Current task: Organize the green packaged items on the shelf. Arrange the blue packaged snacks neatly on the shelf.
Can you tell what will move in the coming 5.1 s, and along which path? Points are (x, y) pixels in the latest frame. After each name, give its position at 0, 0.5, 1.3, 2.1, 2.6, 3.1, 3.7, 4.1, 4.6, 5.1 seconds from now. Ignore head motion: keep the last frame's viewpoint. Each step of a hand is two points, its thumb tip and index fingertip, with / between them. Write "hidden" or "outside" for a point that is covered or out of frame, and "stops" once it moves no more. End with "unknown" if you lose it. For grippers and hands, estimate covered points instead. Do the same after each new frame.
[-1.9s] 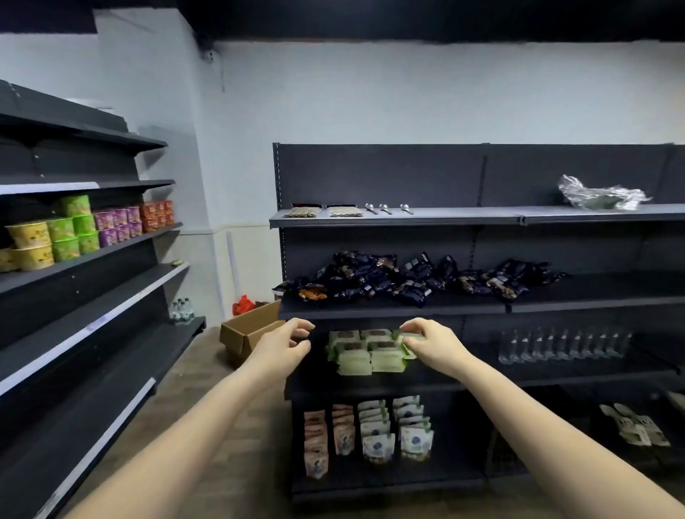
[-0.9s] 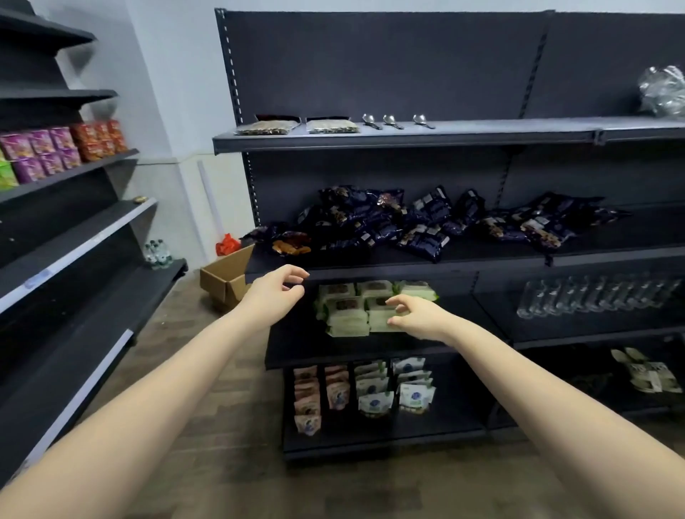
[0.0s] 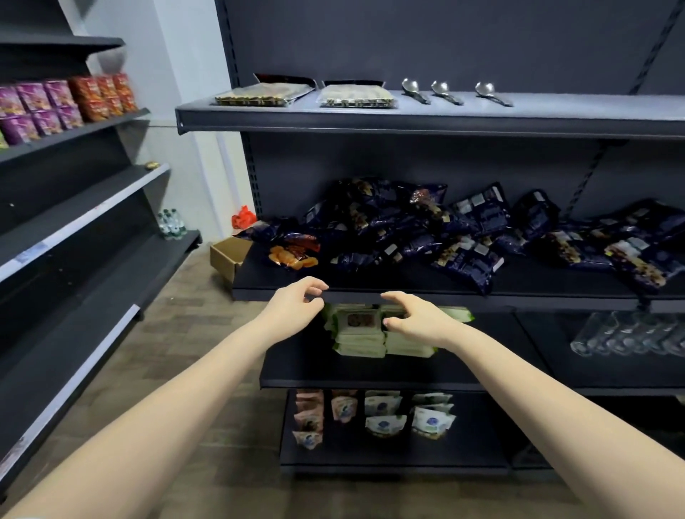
blue potato chip bag: (264, 230) (264, 230) (264, 230) (277, 235) (257, 219) (256, 215) (265, 227) (254, 221) (272, 219) (286, 216)
left hand: (318, 295)/(327, 282) (282, 247)/(292, 238) (250, 248)/(251, 232) (279, 244)/(270, 216) (253, 229)/(249, 205) (242, 216)/(242, 187) (261, 218)/(262, 209) (247, 207)/(238, 208) (257, 218)/(250, 203) (275, 220)/(261, 210)
right hand: (381, 315)/(378, 289) (327, 258)/(329, 240) (278, 242)/(280, 224) (282, 237)/(276, 217) (266, 211)/(265, 197) (267, 207)/(266, 200) (274, 228)/(277, 217) (274, 223)/(286, 206) (271, 245)/(286, 234) (277, 248)/(291, 244)

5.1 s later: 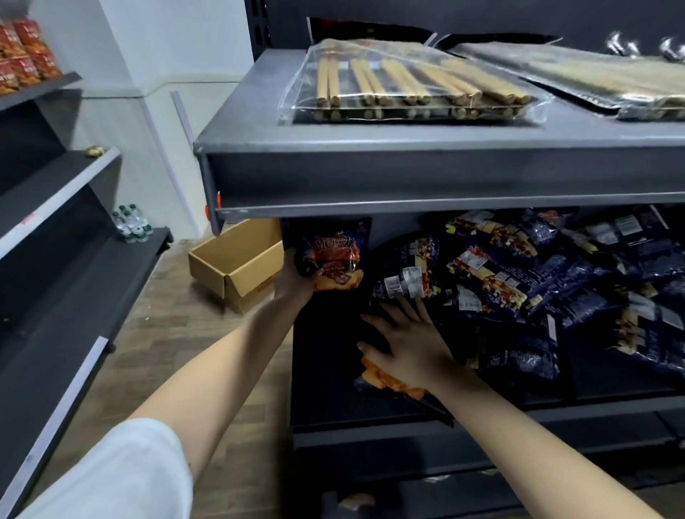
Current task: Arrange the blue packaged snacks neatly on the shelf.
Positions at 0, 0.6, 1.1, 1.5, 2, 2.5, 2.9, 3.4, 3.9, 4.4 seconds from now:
blue potato chip bag: hidden hidden hidden hidden (549, 197) (499, 315) (454, 293) (341, 280) (324, 285) (333, 280)
left hand: (321, 269)/(294, 250) (331, 275)/(314, 235) (490, 276)/(495, 202) (489, 267)/(514, 207) (542, 213)/(523, 186) (502, 309)/(444, 288) (426, 355)/(359, 311) (353, 295)/(308, 267) (310, 296)/(298, 273) (315, 297)/(296, 267)
right hand: (357, 343)/(363, 317) (375, 320)/(382, 297) (537, 299)/(562, 238) (550, 297)/(571, 233) (581, 264)/(612, 206) (519, 308)/(479, 278) (454, 292)/(455, 293) (387, 294)/(380, 266) (340, 317)/(364, 249) (329, 339)/(333, 291)

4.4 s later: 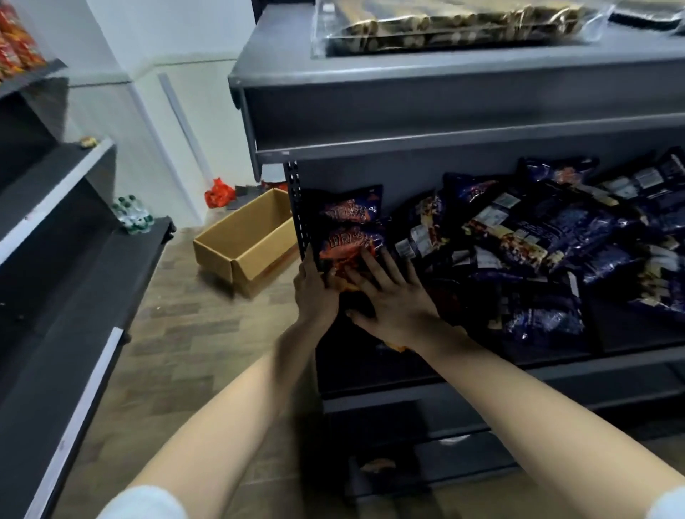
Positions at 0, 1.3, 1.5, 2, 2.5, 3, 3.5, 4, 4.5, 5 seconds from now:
blue potato chip bag: hidden hidden (549, 224) (563, 216) (499, 247) (365, 294) (351, 335) (332, 267) (327, 285) (351, 290)
left hand: (330, 270)/(309, 242) (542, 241)/(521, 188) (562, 259)/(539, 192) (559, 223)/(557, 181) (507, 245)/(491, 246) (403, 314)/(390, 306) (370, 369)/(351, 345) (321, 294)/(301, 271) (324, 315)/(312, 299) (344, 327)/(331, 310)
right hand: (348, 309)/(349, 263) (565, 235)/(568, 182) (580, 259)/(582, 201) (598, 235)/(593, 195) (573, 224)/(531, 202) (418, 299)/(404, 285) (411, 286)/(412, 247) (359, 284)/(375, 253) (377, 331)/(368, 279) (405, 334)/(385, 287)

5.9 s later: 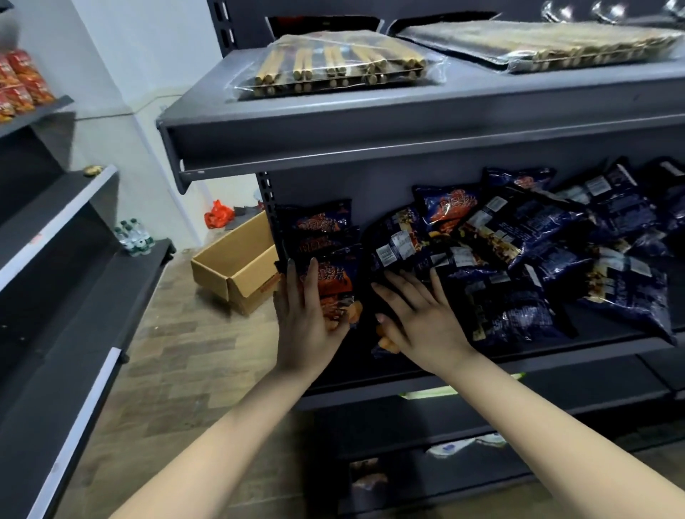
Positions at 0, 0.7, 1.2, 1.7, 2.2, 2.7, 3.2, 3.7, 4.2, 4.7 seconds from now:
blue potato chip bag: hidden hidden (534, 222) (544, 190) (535, 189) (502, 230) (394, 334) (378, 256) (340, 307) (353, 328)
left hand: (355, 309)/(317, 257) (534, 252)/(515, 193) (539, 251)/(530, 201) (536, 211)/(530, 172) (533, 200)/(513, 171) (491, 223)/(490, 209) (394, 292)/(379, 296) (384, 320)/(351, 285) (307, 289)/(311, 288) (342, 325)/(302, 278)
right hand: (382, 311)/(379, 285) (554, 250)/(550, 219) (576, 270)/(566, 228) (595, 254)/(584, 208) (583, 249)/(586, 194) (541, 233)/(541, 177) (400, 307)/(375, 254) (408, 256)/(405, 255) (401, 297)/(403, 272) (362, 341)/(381, 295)

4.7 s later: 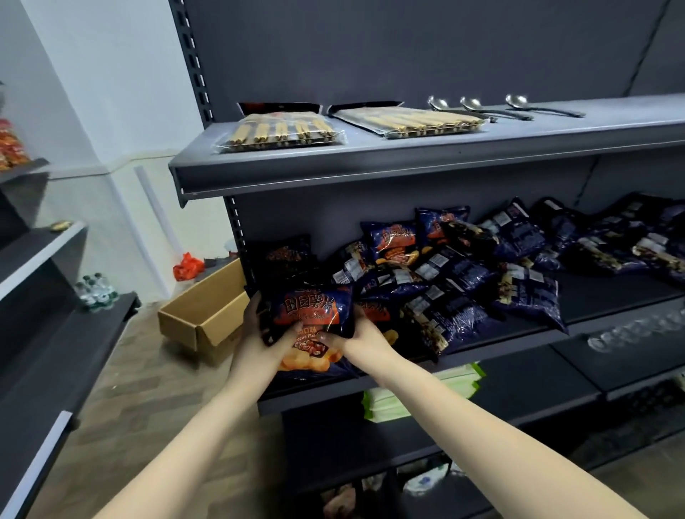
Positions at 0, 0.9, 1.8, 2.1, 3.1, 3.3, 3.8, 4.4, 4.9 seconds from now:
blue potato chip bag: (310, 330) (292, 329) (290, 330) (298, 340) stops
blue potato chip bag: (529, 293) (529, 293) (529, 293) (529, 293) (529, 293) (528, 299) (552, 302) (559, 268) (446, 236)
left hand: (300, 324)/(267, 289) (310, 344)/(252, 307) (309, 344)/(258, 310) (300, 329)/(248, 303) (524, 283)/(519, 242) (533, 311)/(536, 268) (554, 316)/(554, 274) (572, 248)/(566, 252) (453, 235)/(437, 246)
right hand: (317, 337)/(333, 302) (306, 342)/(313, 303) (310, 339)/(315, 304) (350, 326)/(347, 301) (525, 285)/(522, 264) (538, 315)/(535, 274) (577, 313)/(555, 285) (609, 249)/(576, 246) (469, 238)/(458, 231)

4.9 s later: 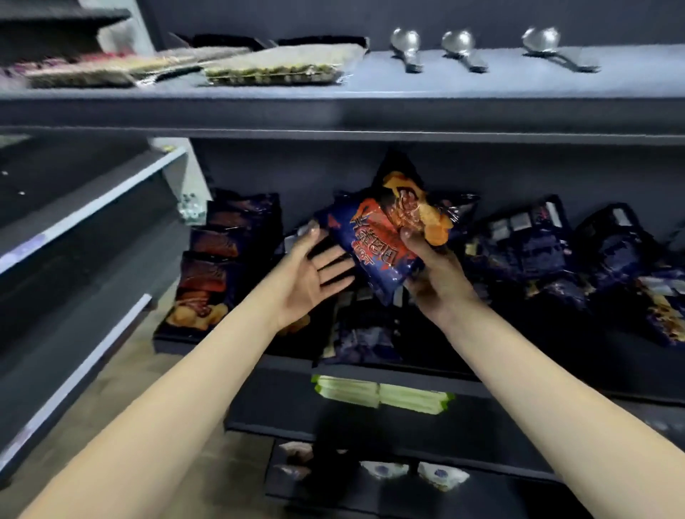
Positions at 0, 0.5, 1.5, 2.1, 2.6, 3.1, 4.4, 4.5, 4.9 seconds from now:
blue potato chip bag: (385, 228) (230, 218) (203, 241) (259, 260) (316, 276) (344, 287) (324, 219) (311, 223) (317, 232)
blue potato chip bag: (298, 321) (298, 321) (298, 321) (305, 310) (382, 301) (420, 302) (392, 310) (392, 310) hidden
dark blue mixed nut bag: (304, 234) (304, 234) (304, 234) (304, 234) (304, 234) (304, 234) (353, 269) (351, 274) (372, 249)
dark blue mixed nut bag: (366, 326) (366, 326) (366, 326) (410, 311) (490, 318) (531, 318) hidden hidden hidden
left hand: (333, 229)/(337, 238) (215, 233)/(215, 216) (197, 252)/(190, 236) (254, 270)/(243, 237) (313, 286)/(305, 261) (341, 297)/(330, 277) (312, 291)/(301, 262) (312, 293)/(307, 264) (312, 312)/(317, 292)
right hand: (389, 237)/(391, 225) (278, 211)/(304, 195) (248, 300)/(269, 254) (304, 308)/(318, 267) (373, 303)/(381, 267) (413, 306)/(417, 269) (325, 225)/(339, 215) (312, 227)/(326, 219) (319, 240)/(333, 227)

